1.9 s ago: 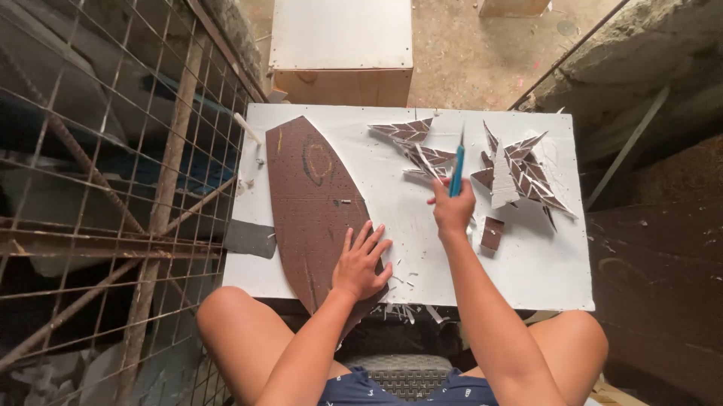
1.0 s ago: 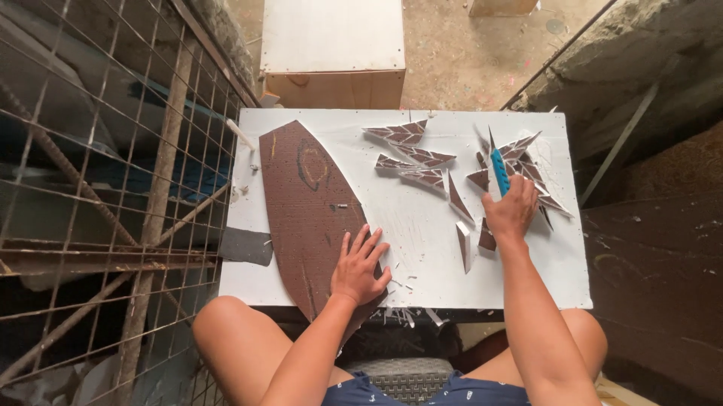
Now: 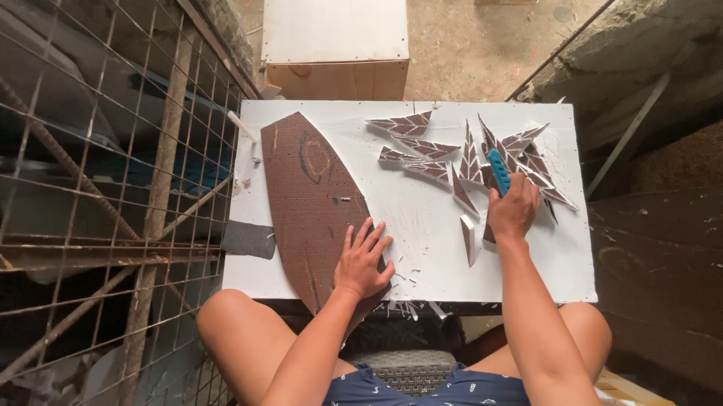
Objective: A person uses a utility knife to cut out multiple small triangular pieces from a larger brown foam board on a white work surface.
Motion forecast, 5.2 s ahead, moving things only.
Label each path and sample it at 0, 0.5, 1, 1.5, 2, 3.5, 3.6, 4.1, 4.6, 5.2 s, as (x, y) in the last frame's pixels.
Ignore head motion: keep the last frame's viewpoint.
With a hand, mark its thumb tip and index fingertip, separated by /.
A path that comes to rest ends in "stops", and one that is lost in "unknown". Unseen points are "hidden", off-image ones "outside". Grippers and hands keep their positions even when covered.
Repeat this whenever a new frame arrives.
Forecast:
blue utility knife: (498, 170) (499, 177) (459, 211) (466, 185) (463, 204) (398, 224) (397, 224) (412, 234) (403, 219) (402, 219)
brown foam triangle with yellowish mark: (487, 176) (489, 182) (431, 218) (412, 232) (412, 232) (380, 201) (380, 200) (392, 213) stops
left hand: (391, 264)/(392, 241) (390, 264)/(391, 241) (391, 263)/(389, 229) (394, 264)/(401, 232) (393, 264)/(397, 232) (390, 215)/(386, 204) (390, 215)/(386, 203) (391, 213)/(388, 204) (391, 215)/(390, 194) (391, 215)/(385, 192)
right hand: (496, 192)/(508, 180) (496, 199)/(508, 187) (440, 231)/(452, 214) (465, 207)/(473, 196) (453, 222)/(465, 216) (398, 246)/(400, 218) (396, 244)/(398, 216) (410, 249)/(411, 227) (405, 237)/(406, 214) (402, 237)/(405, 212)

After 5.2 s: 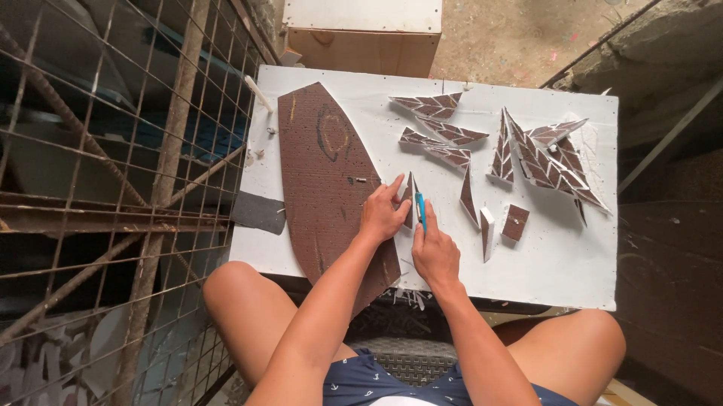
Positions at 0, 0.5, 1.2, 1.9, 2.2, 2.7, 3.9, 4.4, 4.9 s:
blue utility knife: (420, 209) (423, 212) (421, 211) (420, 212) (423, 210) (458, 195) (429, 163) (416, 209) (410, 209)
brown foam triangle with yellowish mark: (408, 201) (407, 200) (408, 199) (407, 198) (408, 198) (455, 160) (408, 196) (398, 186) (402, 189)
left hand: (407, 203)/(404, 177) (409, 202)/(404, 183) (408, 199)/(406, 177) (408, 200)/(404, 182) (408, 199)/(404, 184) (407, 198)/(404, 192) (414, 204)/(410, 199) (408, 197)/(404, 190) (407, 198)/(405, 191)
right hand: (419, 228)/(424, 202) (418, 228)/(424, 204) (422, 228)/(423, 203) (417, 228)/(419, 204) (419, 228)/(423, 202) (441, 209)/(445, 203) (410, 181)/(424, 175) (420, 235)/(420, 203) (416, 235)/(414, 203)

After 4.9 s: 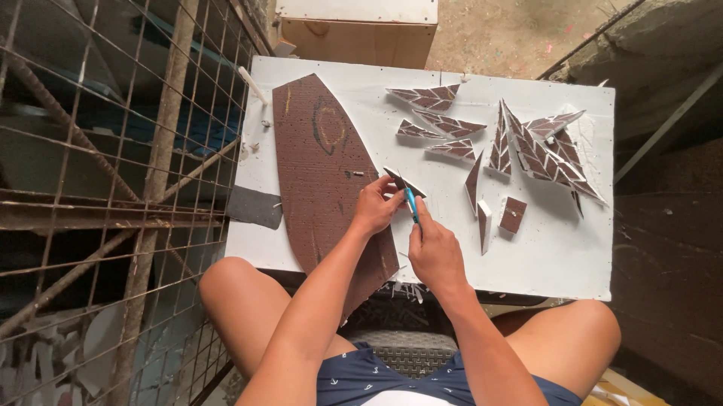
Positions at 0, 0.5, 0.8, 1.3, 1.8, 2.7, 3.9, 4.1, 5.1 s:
blue utility knife: (411, 203) (410, 198) (411, 196) (410, 196) (423, 214) (446, 214) (429, 217) (429, 217) (424, 209)
right hand: (417, 229)/(415, 197) (420, 225)/(417, 197) (419, 224)/(417, 198) (420, 227)/(418, 199) (428, 233)/(427, 206) (446, 231)/(450, 209) (432, 238)/(432, 209) (431, 238)/(432, 208) (430, 232)/(426, 203)

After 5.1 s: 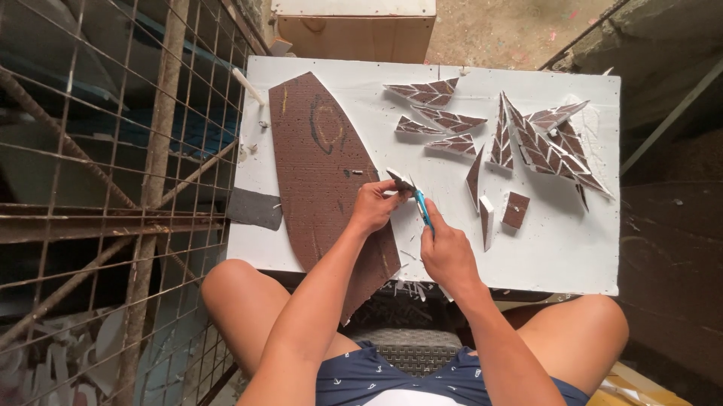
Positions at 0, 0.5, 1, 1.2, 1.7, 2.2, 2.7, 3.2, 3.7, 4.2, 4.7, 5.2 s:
blue utility knife: (423, 208) (420, 208) (431, 212) (427, 213) (428, 215) (433, 212) (445, 184) (403, 131) (473, 269) (442, 210) (435, 194) (431, 191)
left hand: (411, 196)/(410, 189) (409, 195)/(408, 186) (412, 191)/(405, 185) (412, 191)/(405, 186) (411, 192)/(407, 186) (412, 192)/(407, 186) (401, 188)/(400, 184) (393, 188)/(397, 188) (407, 191)/(403, 170) (397, 197)/(400, 177) (404, 203)/(406, 184) (407, 202)/(408, 185)
right hand: (429, 231)/(425, 201) (428, 232)/(423, 204) (436, 231)/(434, 208) (432, 230)/(430, 209) (436, 227)/(431, 208) (437, 226)/(437, 206) (433, 198)/(440, 187) (404, 147)/(407, 141) (461, 281)/(466, 292) (435, 223)/(432, 217) (430, 203)/(429, 195) (428, 205)/(433, 184)

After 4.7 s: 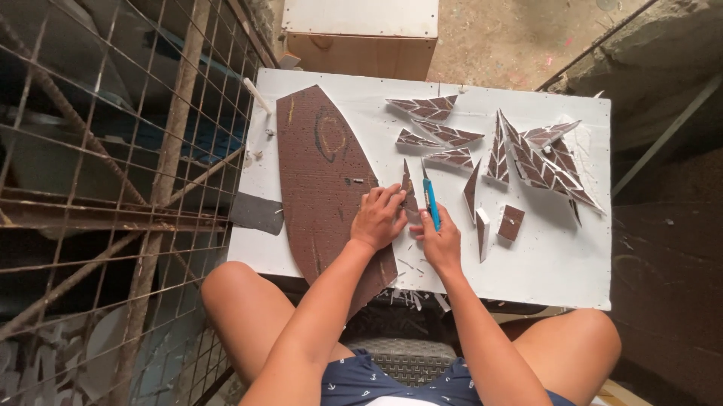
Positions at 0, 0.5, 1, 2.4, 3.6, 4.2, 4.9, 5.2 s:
blue utility knife: (432, 203) (427, 201) (424, 203) (411, 185) (417, 200) (420, 215) (424, 234) (425, 239)
right hand: (427, 212)/(425, 204) (425, 214)/(430, 194) (424, 219)/(427, 192) (417, 205)/(417, 180) (424, 223)/(423, 197) (427, 240)/(427, 212) (432, 261)/(432, 231) (431, 266)/(433, 236)

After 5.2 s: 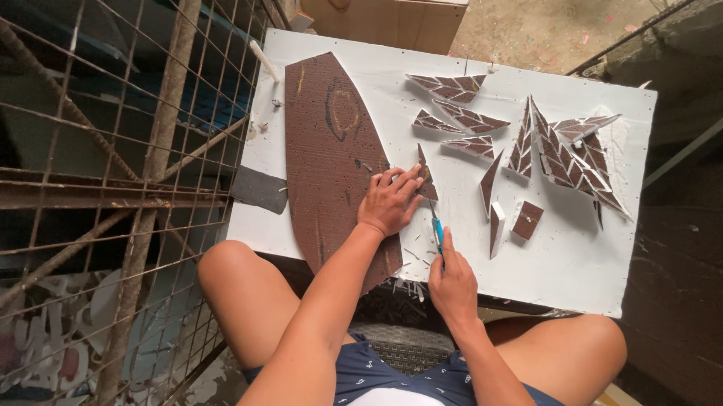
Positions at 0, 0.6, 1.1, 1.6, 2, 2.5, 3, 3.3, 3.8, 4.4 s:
blue utility knife: (437, 231) (430, 178) (430, 177) (431, 178) (429, 177) (429, 177) (434, 202) (437, 222) (451, 244) (436, 185)
right hand: (441, 259)/(446, 229) (433, 199)/(436, 171) (433, 199)/(435, 172) (433, 199)/(436, 172) (433, 199)/(435, 172) (433, 201)/(436, 172) (439, 228)/(442, 199) (439, 248)/(444, 217) (451, 260)/(454, 231) (435, 198)/(438, 170)

